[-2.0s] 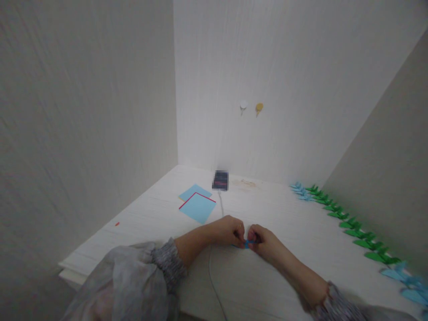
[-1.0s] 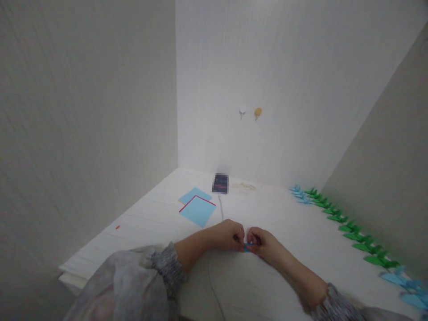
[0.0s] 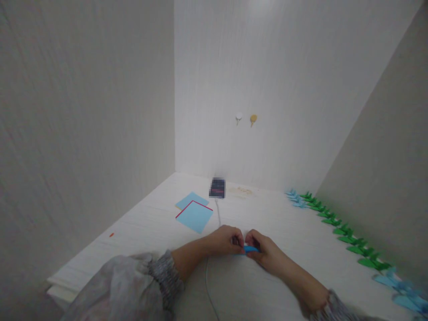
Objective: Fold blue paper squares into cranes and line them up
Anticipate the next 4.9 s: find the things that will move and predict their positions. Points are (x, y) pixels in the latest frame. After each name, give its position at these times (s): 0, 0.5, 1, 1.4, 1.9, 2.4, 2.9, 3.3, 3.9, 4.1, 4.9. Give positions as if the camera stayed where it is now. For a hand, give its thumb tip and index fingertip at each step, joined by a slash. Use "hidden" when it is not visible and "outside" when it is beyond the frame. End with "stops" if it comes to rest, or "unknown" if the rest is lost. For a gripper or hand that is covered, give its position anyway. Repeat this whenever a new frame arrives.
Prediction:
blue paper crane: (250, 250) (237, 216) (238, 219) (237, 220) (238, 218) (239, 217) (238, 217) (239, 218) stops
left hand: (244, 254)/(243, 247) (239, 218)/(233, 210) (238, 218)/(235, 220) (236, 220)/(234, 222) (236, 221)/(239, 227) (237, 218)/(239, 220) (236, 216)/(237, 219) (236, 216)/(235, 212) (239, 217)/(236, 215) stops
right hand: (250, 255)/(248, 246) (241, 217)/(241, 219) (241, 219)/(239, 220) (240, 220)/(239, 223) (241, 221)/(239, 224) (241, 221)/(238, 221) (242, 220)/(238, 217) (242, 220)/(238, 217) (243, 220)/(239, 217) (242, 220)/(240, 218) (245, 221)/(246, 215)

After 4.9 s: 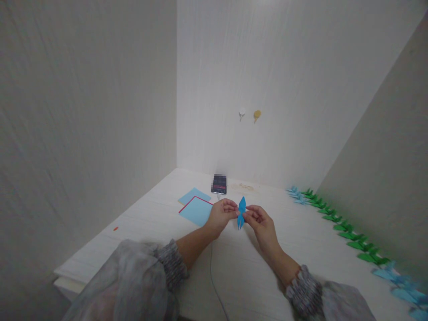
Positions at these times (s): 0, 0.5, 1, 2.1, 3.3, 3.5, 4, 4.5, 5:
left hand: (241, 213)/(237, 207) (243, 216)/(241, 210) (242, 219)/(242, 213) (244, 221)/(239, 213) (241, 215)/(241, 211) (241, 215)/(240, 212) (241, 214)/(239, 212) (242, 215)/(237, 199) (241, 214)/(239, 208)
right hand: (245, 214)/(246, 209) (246, 216)/(246, 213) (247, 218)/(246, 216) (244, 219)/(246, 218) (245, 215)/(243, 213) (245, 217)/(245, 214) (246, 215)/(244, 215) (245, 216)/(244, 216) (244, 215)/(244, 213)

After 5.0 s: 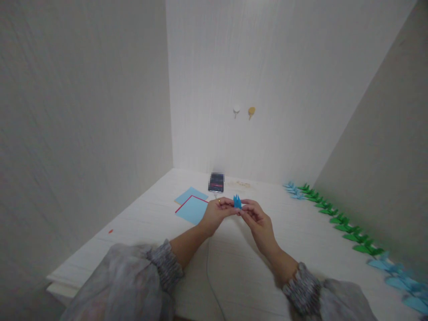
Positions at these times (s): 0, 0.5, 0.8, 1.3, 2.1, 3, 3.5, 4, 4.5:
blue paper crane: (237, 202) (237, 204) (238, 205) (235, 211) (235, 216) (235, 215) (236, 212) (237, 207) (239, 208)
left hand: (239, 211)/(237, 205) (239, 212)/(234, 209) (239, 211)/(232, 210) (239, 212)/(235, 206) (236, 206)/(235, 212) (238, 208)/(232, 215) (237, 206)/(235, 209) (240, 213)/(240, 208) (241, 215)/(239, 207)
right hand: (243, 212)/(242, 210) (243, 211)/(243, 213) (242, 211)/(243, 213) (238, 215)/(242, 218) (235, 218)/(236, 225) (235, 218)/(236, 226) (241, 212)/(237, 215) (239, 212)/(239, 212) (241, 213)/(241, 215)

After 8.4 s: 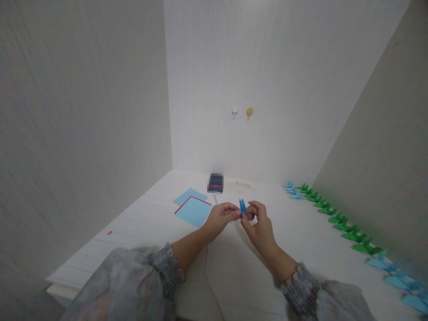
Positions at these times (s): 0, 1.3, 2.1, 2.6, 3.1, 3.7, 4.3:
blue paper crane: (243, 209) (239, 212) (240, 215) (240, 214) (239, 212) (240, 214) (239, 217)
left hand: (241, 213)/(240, 211) (239, 216)/(235, 208) (238, 215)/(237, 211) (240, 215)/(237, 212) (239, 213)/(232, 206) stops
right hand: (243, 215)/(249, 203) (242, 214)/(242, 212) (246, 217)/(243, 215) (244, 215)/(244, 210) (242, 216)/(245, 207) (242, 216)/(244, 213) (241, 217)/(245, 207)

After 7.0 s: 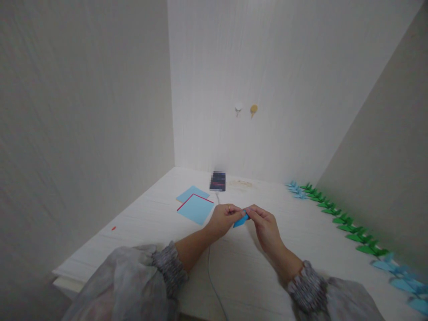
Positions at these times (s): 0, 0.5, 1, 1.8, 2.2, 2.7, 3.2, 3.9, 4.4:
left hand: (245, 213)/(246, 215) (243, 211)/(243, 213) (246, 216)/(245, 215) (243, 212)/(237, 202) (243, 215)/(239, 206) (244, 214)/(243, 213) stops
right hand: (248, 210)/(245, 215) (247, 208)/(245, 211) (246, 210)/(246, 215) (245, 212)/(245, 214) (251, 210)/(246, 209) (252, 212)/(245, 214) (253, 213)/(247, 214) (252, 218)/(249, 210) (251, 217)/(249, 210)

